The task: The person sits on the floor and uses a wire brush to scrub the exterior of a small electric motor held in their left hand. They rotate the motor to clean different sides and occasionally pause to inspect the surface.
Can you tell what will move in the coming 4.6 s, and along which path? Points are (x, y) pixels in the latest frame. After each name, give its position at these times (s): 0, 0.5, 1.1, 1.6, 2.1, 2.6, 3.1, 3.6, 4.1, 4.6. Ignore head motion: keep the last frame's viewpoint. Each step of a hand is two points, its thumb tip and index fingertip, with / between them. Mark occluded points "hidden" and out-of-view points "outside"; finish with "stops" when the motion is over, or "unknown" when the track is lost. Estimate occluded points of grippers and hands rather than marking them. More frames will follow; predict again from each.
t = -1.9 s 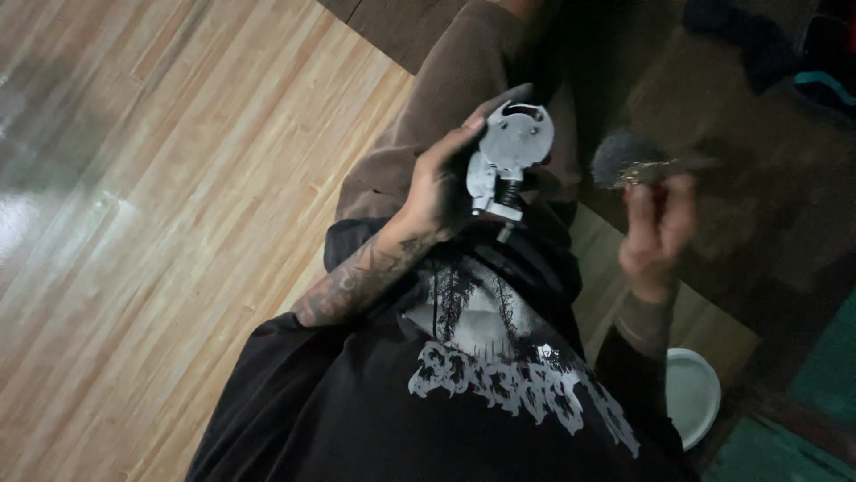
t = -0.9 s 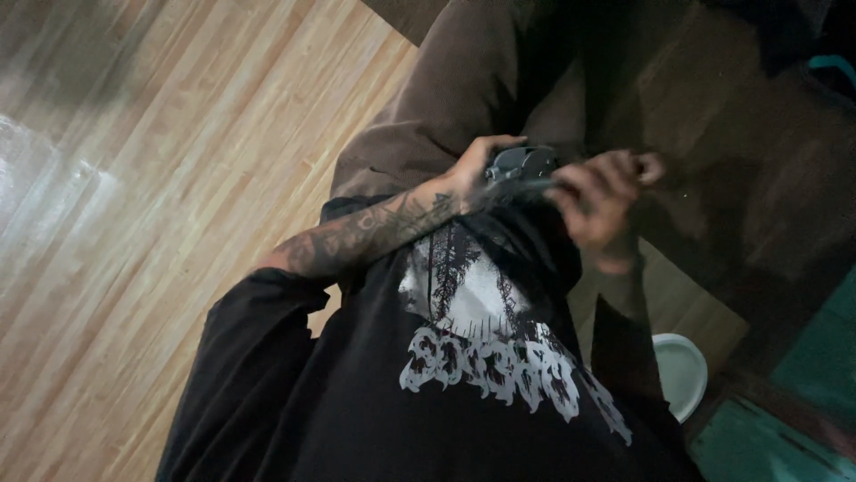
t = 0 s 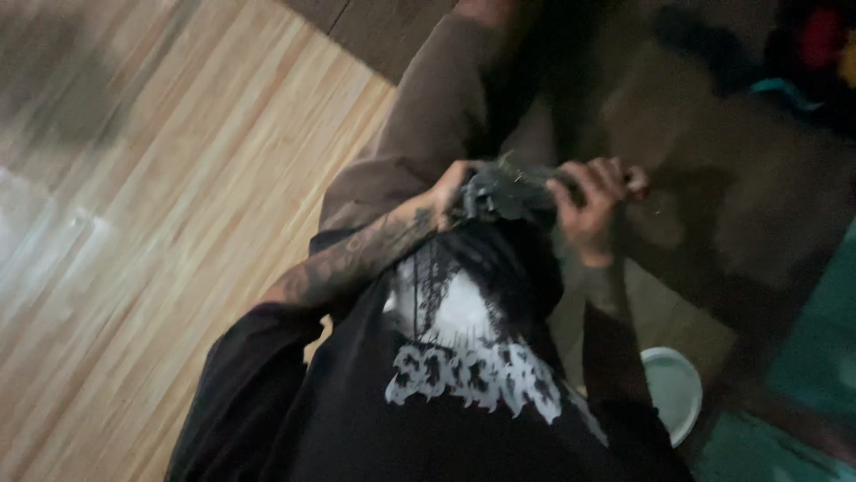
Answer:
wire brush with red-tipped handle: (555, 179) (553, 181) (543, 188) (546, 183) (553, 171) (557, 178) (549, 181) (536, 193) (531, 197) (522, 205)
left hand: (488, 165)/(492, 176) (493, 165)/(491, 179) (495, 161)/(496, 177) (486, 157)/(483, 170) (470, 161)/(486, 163) (489, 158)/(490, 169) (488, 152)/(488, 161) (489, 159)/(490, 167) (486, 172)/(497, 172) (502, 161)/(493, 174)
right hand: (535, 191)/(548, 180) (533, 194)/(539, 186) (540, 195)/(548, 184) (532, 194)/(543, 181) (533, 188)/(541, 175) (545, 192)/(553, 179) (532, 193)/(537, 181) (520, 204)/(526, 190) stops

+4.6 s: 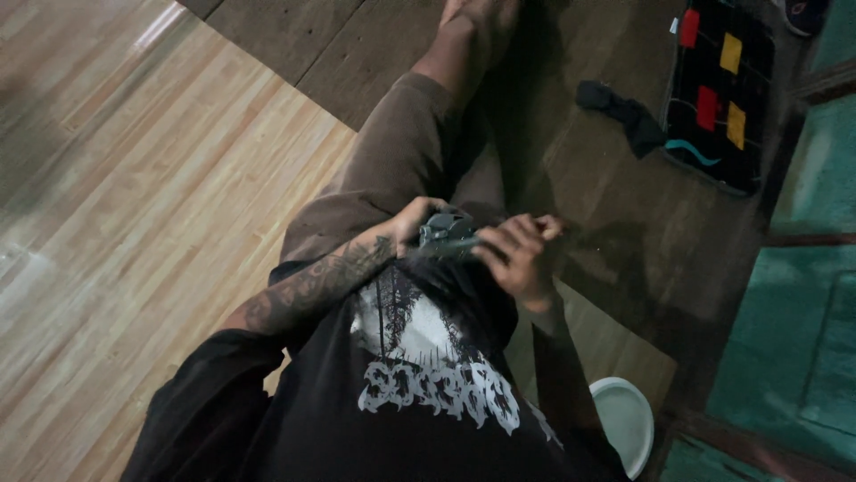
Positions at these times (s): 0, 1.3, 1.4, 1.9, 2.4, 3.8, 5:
wire brush with red-tipped handle: (479, 242) (487, 236) (510, 218) (512, 214) (505, 216) (498, 211) (489, 234)
left hand: (459, 205)/(452, 217) (456, 204)/(460, 219) (451, 207)/(456, 221) (450, 201)/(453, 213) (450, 215)/(458, 217) (441, 197)/(444, 205) (429, 209)/(433, 216)
right hand: (477, 245)/(483, 231) (482, 237)/(490, 226) (493, 230)/(500, 220) (493, 226)/(502, 217) (490, 229)/(496, 220) (488, 216)/(495, 205) (481, 236)/(490, 221)

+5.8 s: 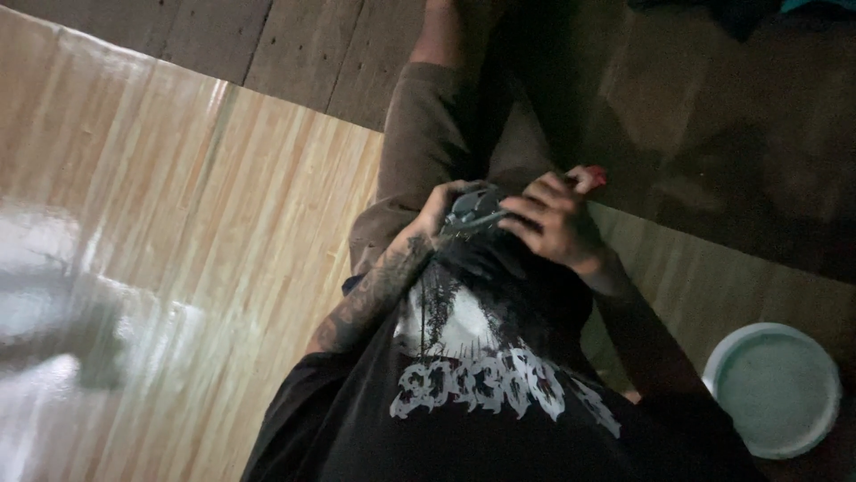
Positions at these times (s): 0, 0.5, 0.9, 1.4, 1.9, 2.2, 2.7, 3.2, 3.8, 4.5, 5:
small silver electric motor: (473, 212) (480, 209) (492, 208) (497, 205) (488, 214) (494, 211) (484, 207) (492, 210) stops
wire brush with red-tipped handle: (515, 212) (520, 208) (538, 187) (526, 194) (518, 208) (527, 201) (516, 213) (534, 201) (520, 217) (541, 180) (547, 184)
left hand: (464, 199)/(479, 193) (463, 175)/(480, 178) (450, 250)/(483, 195) (485, 174)/(491, 186) (484, 187)/(491, 193) (488, 217)/(496, 198) (482, 180)/(491, 190) (460, 223)/(481, 189) (483, 200)/(489, 191) (477, 180)/(486, 189) (461, 219)/(487, 192)
right hand: (507, 214)/(511, 200) (510, 212)/(514, 200) (523, 204)/(527, 191) (518, 206)/(521, 191) (514, 213)/(519, 197) (517, 209)/(523, 195) (512, 216)/(516, 204) (523, 202)/(529, 190) (516, 218)/(520, 205) (524, 196)/(532, 179) (528, 198)/(536, 186)

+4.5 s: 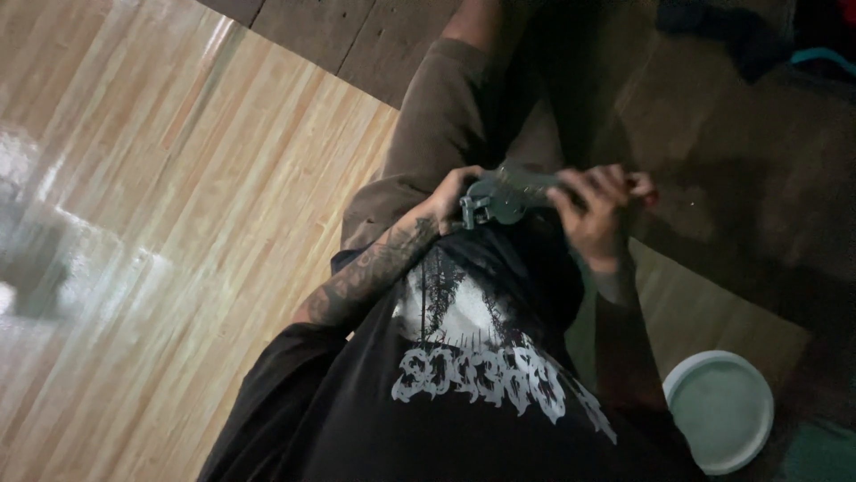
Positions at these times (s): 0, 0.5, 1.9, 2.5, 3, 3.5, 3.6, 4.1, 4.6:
wire brush with red-tipped handle: (562, 183) (566, 189) (550, 191) (534, 208) (544, 196) (551, 190) (534, 212) (544, 202) (547, 199)
left hand: (485, 173)/(492, 183) (463, 209)/(490, 187) (479, 204)/(497, 190) (487, 174)/(500, 175) (497, 153)/(496, 167) (491, 173)/(492, 183) (490, 176)/(491, 186) (495, 177)/(495, 194) (486, 176)/(493, 186)
right hand: (542, 196)/(552, 182) (546, 200)/(554, 189) (541, 196)/(551, 182) (535, 211)/(541, 196) (539, 200)/(548, 181) (540, 204)/(550, 189) (525, 216)/(534, 200) (537, 206)/(544, 192) (537, 201)/(543, 189)

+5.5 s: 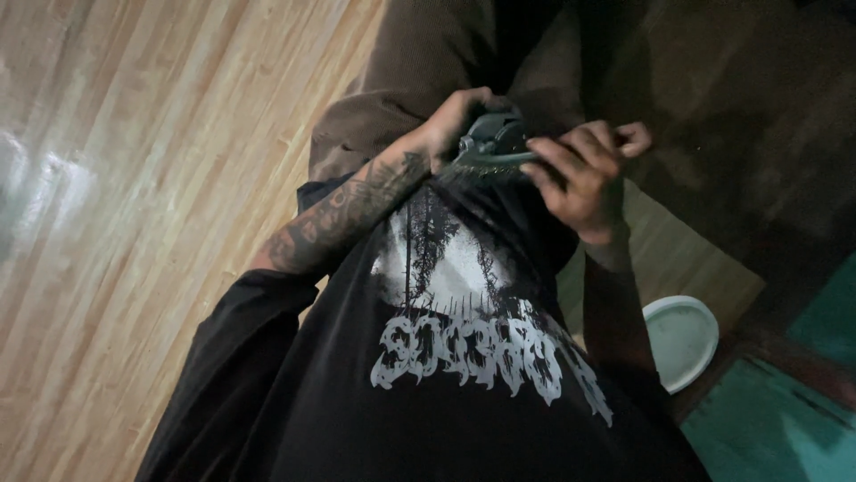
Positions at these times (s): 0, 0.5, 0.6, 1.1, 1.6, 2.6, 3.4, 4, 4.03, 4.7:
wire brush with red-tipped handle: (538, 157) (561, 142) (579, 134) (549, 159) (542, 158) (579, 118) (579, 122) (557, 149) (548, 158) (580, 123)
left hand: (496, 99)/(503, 118) (500, 103)/(504, 114) (499, 102)/(505, 113) (503, 105)/(504, 117) (504, 103)/(512, 114) (503, 100)/(500, 125) (498, 88)/(512, 103) (495, 87)/(502, 99) (496, 87)/(504, 100) (498, 85)/(505, 106)
right hand: (537, 152)/(545, 138) (558, 140)/(570, 122) (559, 141)/(573, 125) (540, 159)/(558, 146) (536, 160)/(553, 147) (551, 138)/(566, 125) (553, 145)/(564, 128) (549, 153)/(563, 140) (539, 159)/(552, 146) (549, 141)/(562, 125)

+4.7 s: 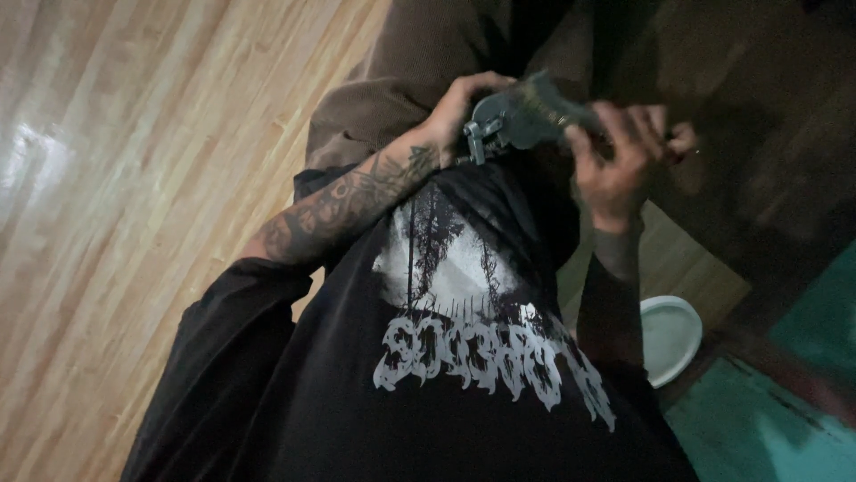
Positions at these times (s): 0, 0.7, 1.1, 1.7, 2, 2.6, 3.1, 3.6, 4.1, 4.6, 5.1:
wire brush with red-tipped handle: (593, 122) (553, 148) (592, 118) (553, 148) (561, 145) (600, 117) (593, 122) (565, 138) (549, 147) (562, 136) (567, 132)
right hand: (559, 139)/(573, 123) (546, 147)/(559, 125) (566, 131)/(583, 113) (543, 147)/(566, 131) (545, 154)/(568, 131) (570, 130)/(586, 116) (565, 139)/(576, 127) (550, 145)/(563, 127) (545, 147)/(561, 134) (554, 142)/(568, 127) (550, 137)/(575, 117)

